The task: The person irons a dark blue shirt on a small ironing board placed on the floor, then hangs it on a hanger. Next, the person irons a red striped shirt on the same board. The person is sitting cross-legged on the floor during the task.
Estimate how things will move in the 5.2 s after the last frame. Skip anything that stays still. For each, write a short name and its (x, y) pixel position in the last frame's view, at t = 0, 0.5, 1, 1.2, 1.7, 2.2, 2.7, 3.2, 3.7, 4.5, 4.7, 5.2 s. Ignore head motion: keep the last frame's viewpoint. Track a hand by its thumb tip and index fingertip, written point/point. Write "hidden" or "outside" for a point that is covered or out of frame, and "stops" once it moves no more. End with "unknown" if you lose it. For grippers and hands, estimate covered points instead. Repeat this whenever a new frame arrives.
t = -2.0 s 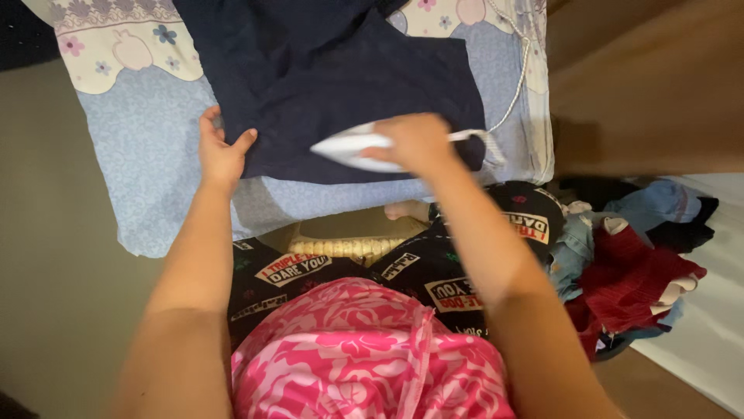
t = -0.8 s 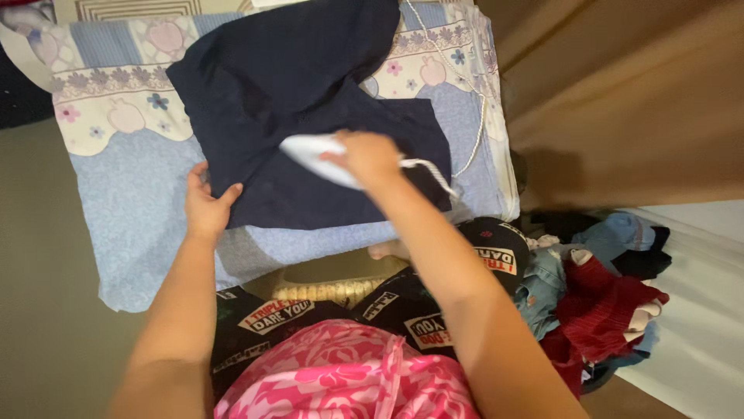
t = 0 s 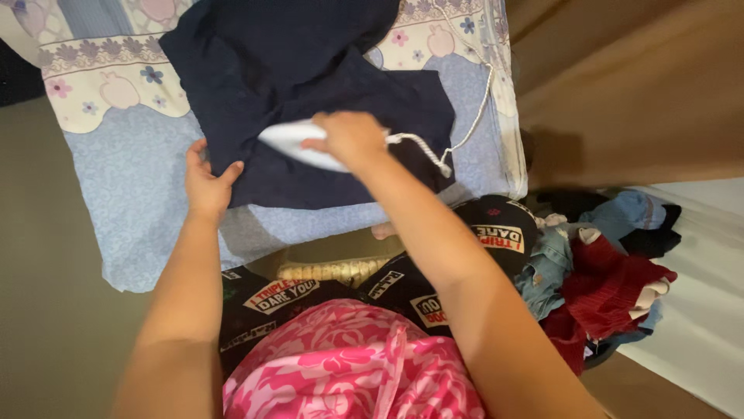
white electric iron: (309, 144) (410, 120) (376, 185) (427, 165) (385, 168) (345, 168) (394, 149) (354, 130) (408, 139) (414, 166) (375, 181) (436, 130)
dark navy shorts: (305, 95) (305, 102) (316, 105) (315, 107) (317, 108) (317, 108) (318, 107) (308, 101) (313, 104) (308, 104) (311, 103) (312, 98)
right hand: (304, 148)/(319, 125) (405, 112)/(419, 98) (378, 199)/(382, 178) (426, 171)/(435, 151) (388, 173)/(395, 151) (346, 175)/(357, 155) (395, 156)/(404, 136) (347, 128)/(368, 109) (409, 138)/(417, 118) (413, 169)/(425, 150) (377, 193)/(385, 173) (432, 120)/(453, 113)

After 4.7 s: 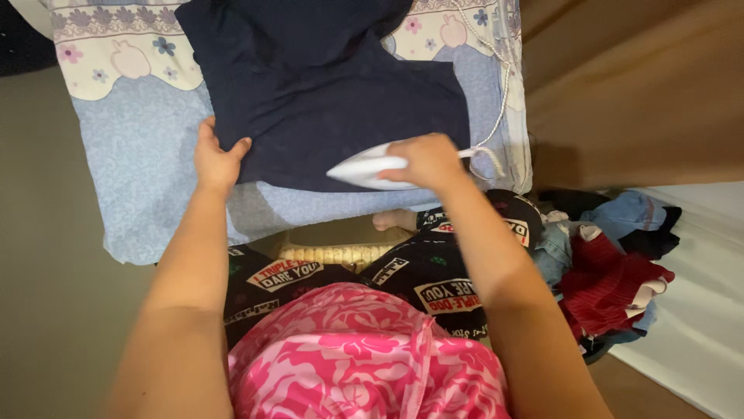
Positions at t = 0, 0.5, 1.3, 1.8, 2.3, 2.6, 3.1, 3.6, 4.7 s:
white electric iron: (379, 168) (442, 120) (484, 47) (505, 41) stops
dark navy shorts: (319, 85) (320, 80) (323, 68) (326, 66) (428, 119) (565, 281) (575, 290) (575, 290) (558, 226)
left hand: (248, 143)/(221, 119) (247, 141)/(221, 115) (250, 137)/(228, 113) (250, 136)/(225, 113) (454, 219)/(433, 172) (513, 294)/(554, 259) (587, 319)/(619, 279) outside (518, 318)/(533, 293)
right hand: (381, 179)/(390, 160) (440, 110)/(461, 105) (492, 20)/(511, 22) (416, 129)/(420, 107) (426, 247)/(447, 204) (616, 328)/(627, 312) (633, 356)/(653, 315) unknown

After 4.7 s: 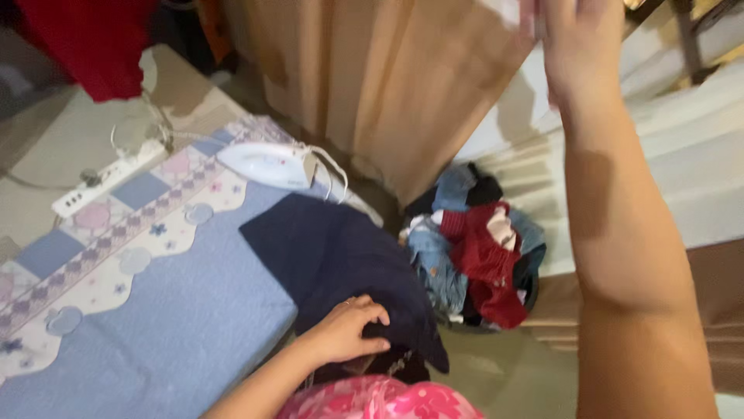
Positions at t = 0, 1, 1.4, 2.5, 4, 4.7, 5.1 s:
dark navy shorts: (346, 270) (336, 272) (342, 278) (358, 288) (369, 289) (366, 271) (367, 285)
white plastic hanger: (508, 12) (497, 283) (464, 306) (432, 274) (425, 221) (434, 200) (435, 203)
left hand: (385, 347)/(386, 319) (323, 335)/(336, 320) (327, 327)/(345, 303) (332, 292)/(332, 278) (295, 274)/(289, 266) (238, 237)/(234, 240) (273, 242)/(273, 235)
right hand: outside/(527, 4) (594, 297)/(596, 301) (556, 314)/(565, 317) (497, 302)/(514, 294) (506, 243)/(516, 237) (498, 226)/(509, 226) (493, 228)/(509, 229)

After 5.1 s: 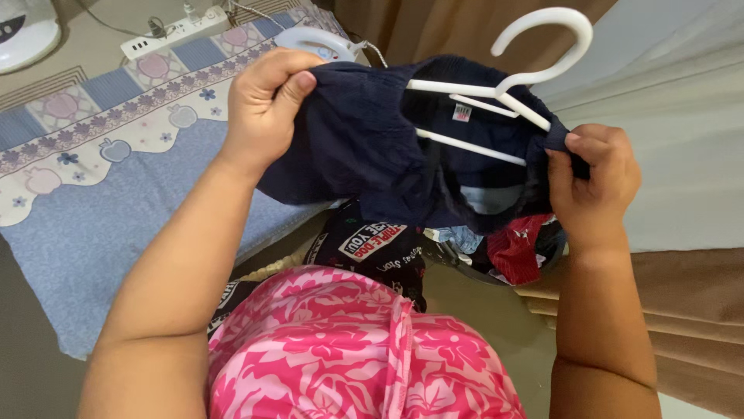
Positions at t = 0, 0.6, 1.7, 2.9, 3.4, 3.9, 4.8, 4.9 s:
dark navy shorts: (407, 145) (409, 139) (371, 125) hidden hidden outside hidden hidden
white plastic hanger: (498, 100) (510, 86) (413, 2) hidden hidden hidden hidden hidden
left hand: (316, 74)/(318, 68) (297, 77)/(290, 36) outside (315, 25)/outside (306, 23)/outside (309, 82)/(281, 24) (434, 197)/(448, 160) (445, 201)/(460, 167)
right hand: (552, 145)/(573, 146) (569, 137)/(589, 141) (521, 178)/(529, 140) unknown

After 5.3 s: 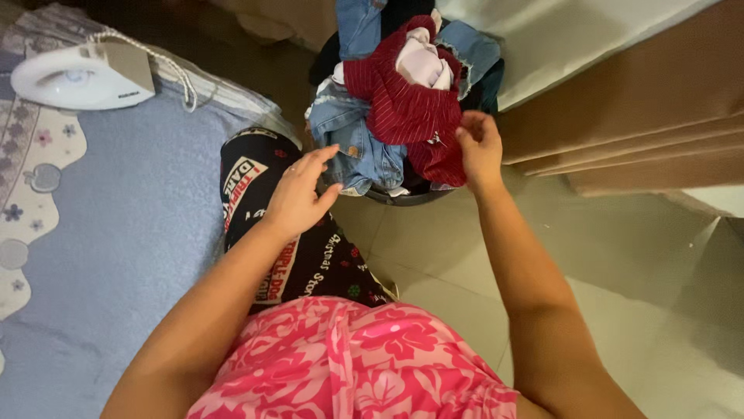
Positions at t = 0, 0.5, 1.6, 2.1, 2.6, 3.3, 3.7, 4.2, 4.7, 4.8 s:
red striped shorts: (413, 99) (413, 98) (370, 132) (208, 111) (107, 221) (161, 177) (152, 200) (110, 207) (134, 213) (100, 252)
left hand: (338, 187)/(335, 146) (340, 190)/(335, 149) (272, 187)/(248, 151) unknown
right hand: (455, 132)/(463, 116) (438, 121)/(452, 103) (410, 93)/(397, 44) (208, 28)/(256, 11) (109, 98)/(63, 37) (89, 45)/(73, 35) (189, 76)/(162, 24) (152, 6)/outside (193, 19)/outside (193, 87)/(145, 24)

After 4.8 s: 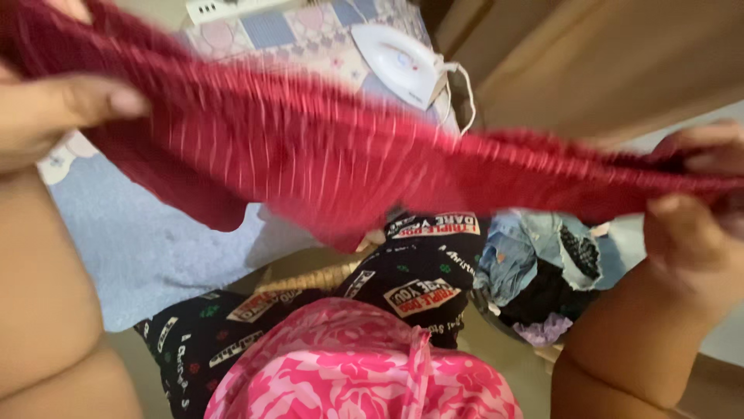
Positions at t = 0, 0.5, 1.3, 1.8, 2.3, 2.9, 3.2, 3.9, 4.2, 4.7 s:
white electric iron: (399, 65) (399, 65) (399, 65) (399, 65) (399, 65) (399, 65) (399, 65) (392, 49) (395, 41) (426, 49)
red striped shorts: (349, 151) (530, 69) (319, 121) (296, 121) (291, 122) (291, 113) (285, 112) (297, 114) (294, 106) (294, 98)
left hand: (159, 91)/(157, 46) (220, 9)/outside (264, 143)/(238, 137) (231, 159)/(196, 138) (209, 120)/(198, 121) (237, 181)/(193, 145) (222, 139)/(176, 119) (193, 89)/(146, 69) (195, 87)/(159, 68) (197, 90)/(162, 68)
right hand: (630, 185)/(676, 153) (658, 102)/(653, 91) (387, 166)/(384, 156) (392, 141)/(394, 126) (387, 150)/(386, 126) (395, 164)/(383, 130) (388, 138)/(388, 118) (414, 56)/(396, 29) (399, 43)/(389, 17) outside

